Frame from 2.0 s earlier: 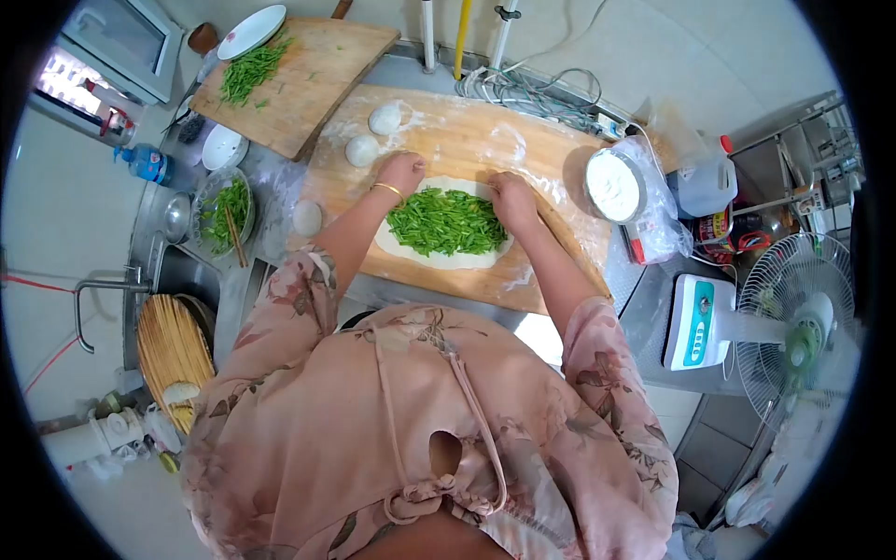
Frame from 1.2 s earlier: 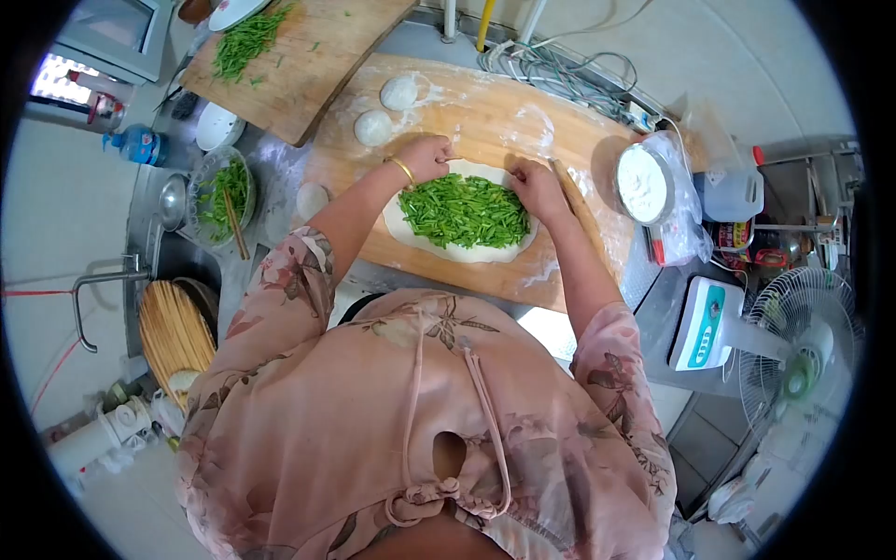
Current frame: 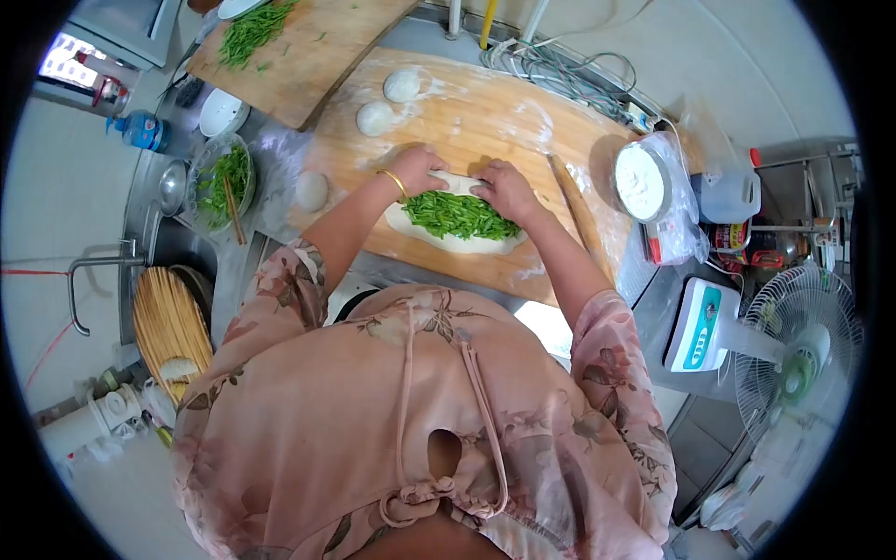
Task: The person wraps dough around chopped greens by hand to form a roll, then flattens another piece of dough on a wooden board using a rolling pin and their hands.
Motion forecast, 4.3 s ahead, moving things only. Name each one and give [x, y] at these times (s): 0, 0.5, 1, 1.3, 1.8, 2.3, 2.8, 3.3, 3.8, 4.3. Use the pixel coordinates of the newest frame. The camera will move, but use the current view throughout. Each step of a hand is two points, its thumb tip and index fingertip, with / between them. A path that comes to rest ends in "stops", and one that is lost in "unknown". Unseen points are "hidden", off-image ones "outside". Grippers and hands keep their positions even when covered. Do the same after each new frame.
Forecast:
left hand: [443, 187]/[444, 170] [420, 180]/[421, 166] [417, 180]/[421, 163] [418, 184]/[422, 175] [420, 205]/[432, 185] [472, 210]/[476, 186] [490, 214]/[491, 203] [478, 242]/[492, 217] [437, 209]/[433, 191] [443, 197]/[445, 181]
right hand: [474, 191]/[475, 176] [464, 183]/[466, 167] [467, 186]/[469, 173] [472, 202]/[471, 189] [461, 242]/[467, 211] [521, 213]/[518, 192] [530, 230]/[525, 208] [529, 234]/[531, 211] [504, 226]/[500, 208] [515, 216]/[514, 202]

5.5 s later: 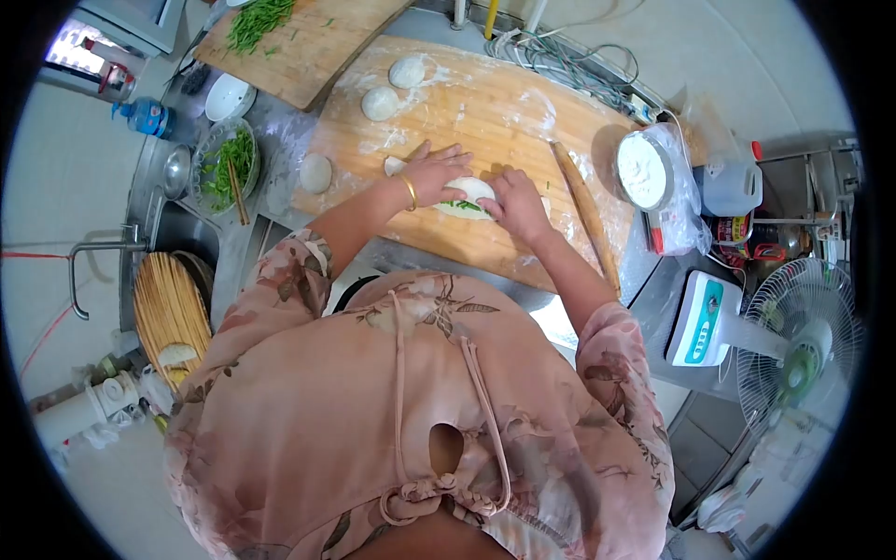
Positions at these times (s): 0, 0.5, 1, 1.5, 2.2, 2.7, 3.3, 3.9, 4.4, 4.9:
dough sheet with chopped greens filling: [468, 195] [468, 197] [464, 200] [462, 201] [454, 230] [454, 214] [470, 218] stops
left hand: [460, 197]/[466, 173] [454, 212]/[463, 179] [439, 211]/[445, 180] [440, 212]/[450, 181] [421, 252]/[430, 216] [413, 212]/[423, 190] [462, 226]/[473, 197] [524, 244]/[532, 226] [523, 248]/[531, 230] [521, 244]/[525, 235]
right hand: [482, 203]/[489, 186] [483, 213]/[488, 184] [483, 214]/[484, 189] [476, 218]/[479, 192] [477, 257]/[482, 223] [488, 234]/[489, 208] [489, 243]/[493, 214] [539, 257]/[550, 247] [534, 252]/[541, 246] [536, 253]/[542, 248]

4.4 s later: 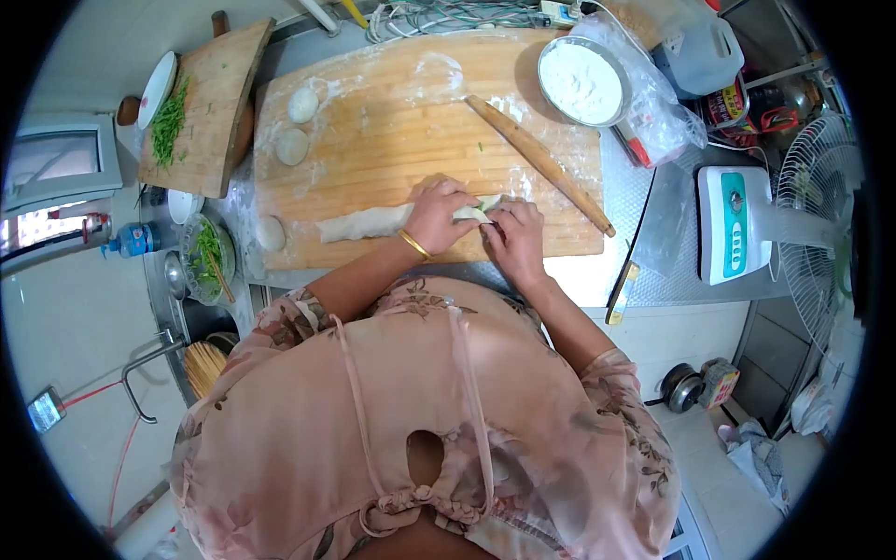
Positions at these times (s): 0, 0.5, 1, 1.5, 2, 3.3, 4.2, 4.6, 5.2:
left hand: [474, 226]/[476, 204] [471, 223]/[472, 212] [477, 203]/[473, 198] [478, 205]/[474, 199] [475, 202]/[472, 202] [449, 208]/[445, 203] [383, 210]/[380, 204] [407, 210]/[404, 207] [378, 215]/[375, 208]
right hand: [486, 227]/[490, 218] [489, 227]/[492, 220] [493, 212]/[497, 206] [492, 209]/[494, 202] [493, 206]/[495, 194] [466, 203]/[469, 203] [434, 207]/[436, 205] [431, 203]/[432, 200] [425, 204]/[424, 198]

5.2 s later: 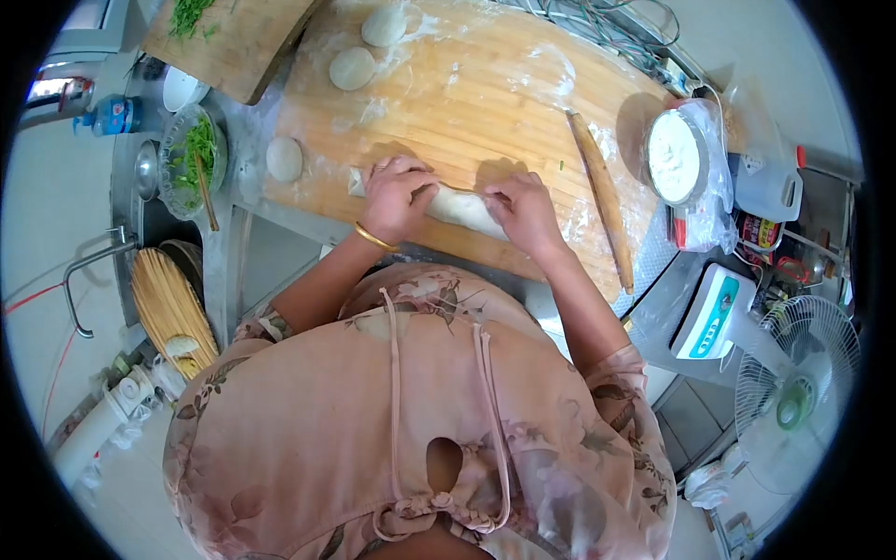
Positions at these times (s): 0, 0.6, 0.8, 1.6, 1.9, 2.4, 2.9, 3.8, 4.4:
dough sheet with chopped greens filling: [454, 206] [442, 203] [436, 198] [417, 194] [415, 197] [410, 199] [410, 203] [398, 200] [390, 198]
left hand: [436, 192]/[435, 183] [432, 193]/[431, 187] [423, 188]/[423, 177] [401, 191]/[398, 175] [400, 193]/[395, 184] [393, 204]/[388, 197] [397, 203]/[394, 193] [383, 198]/[377, 184] [370, 195]/[366, 188]
right hand: [491, 202]/[493, 195] [465, 198]/[464, 192] [459, 195]/[462, 191] [423, 187]/[426, 182] [420, 191]/[423, 187] [411, 201]/[414, 192] [413, 199]/[415, 191] [406, 198]/[408, 188] [397, 197]/[396, 187]

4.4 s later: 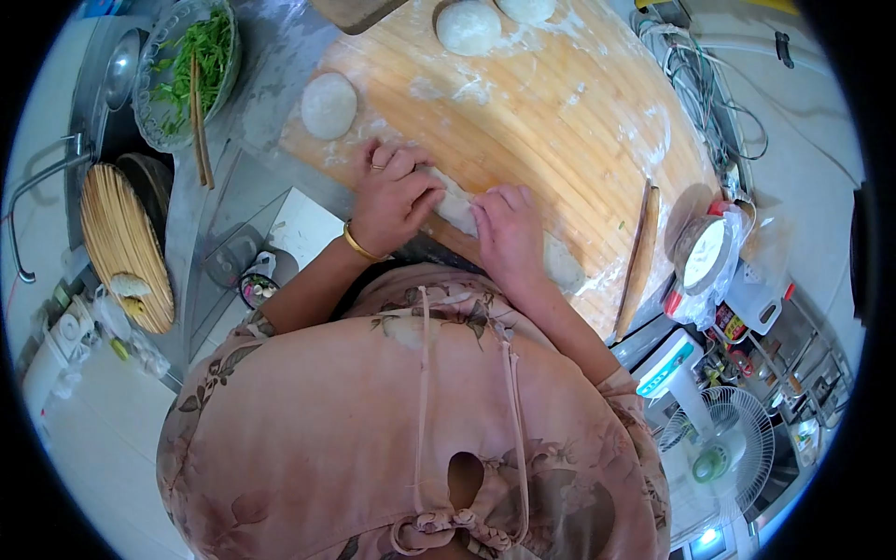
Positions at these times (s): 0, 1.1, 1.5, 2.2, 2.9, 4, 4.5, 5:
dough sheet with chopped greens filling: [465, 211] [447, 203] [439, 204] [449, 219] [529, 248] stops
left hand: [438, 197]/[437, 186] [419, 181]/[415, 177] [410, 181]/[407, 169] [394, 222]/[392, 171] [532, 281]/[544, 255] [581, 288]/[584, 279] [578, 285]/[580, 281] [457, 166]/[452, 139]
right hand: [473, 213]/[476, 200] [435, 192]/[437, 175] [430, 178]/[434, 171] [412, 221]/[404, 171] [579, 306]/[598, 292] [577, 283]/[579, 278] [579, 282]/[583, 277] [589, 279]/[616, 266]

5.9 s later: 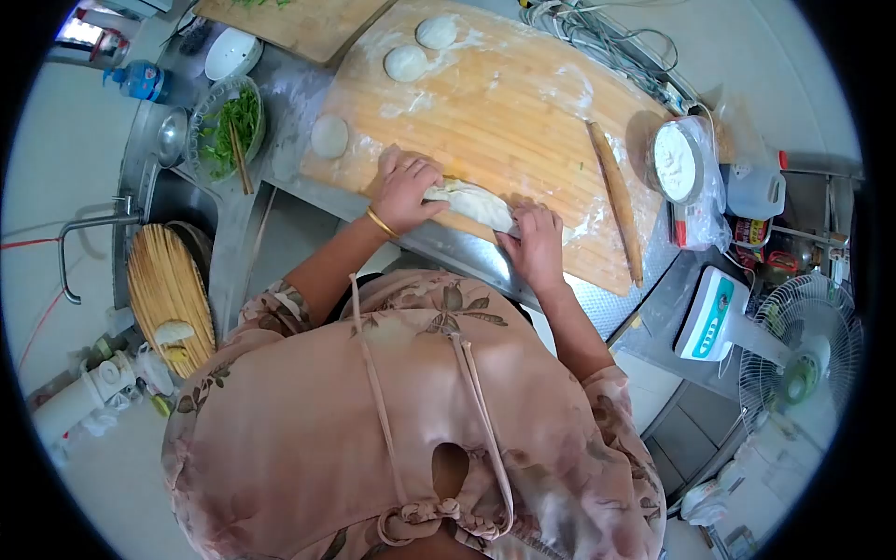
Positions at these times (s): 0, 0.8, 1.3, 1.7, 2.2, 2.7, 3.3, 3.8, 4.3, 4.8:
dough sheet with chopped greens filling: [469, 203] [471, 197] [470, 193] [465, 191] [462, 190] [463, 189] [466, 191] [489, 201] [472, 196] [457, 193]
left hand: [444, 205]/[436, 182] [426, 200]/[438, 180] [449, 205]/[455, 181] [433, 203]/[432, 190] [438, 200]/[435, 183] [442, 193]/[441, 170] [441, 196]/[440, 169] [451, 200]/[458, 176] [429, 201]/[431, 170] [422, 195]/[422, 172]
right hand: [502, 236]/[515, 213] [509, 230]/[513, 202] [472, 217]/[475, 177] [462, 213]/[467, 196] [457, 201]/[464, 187] [458, 198]/[472, 176] [474, 210]/[490, 180] [673, 175]/[682, 162] [667, 162]/[666, 162] [462, 187]/[456, 181]

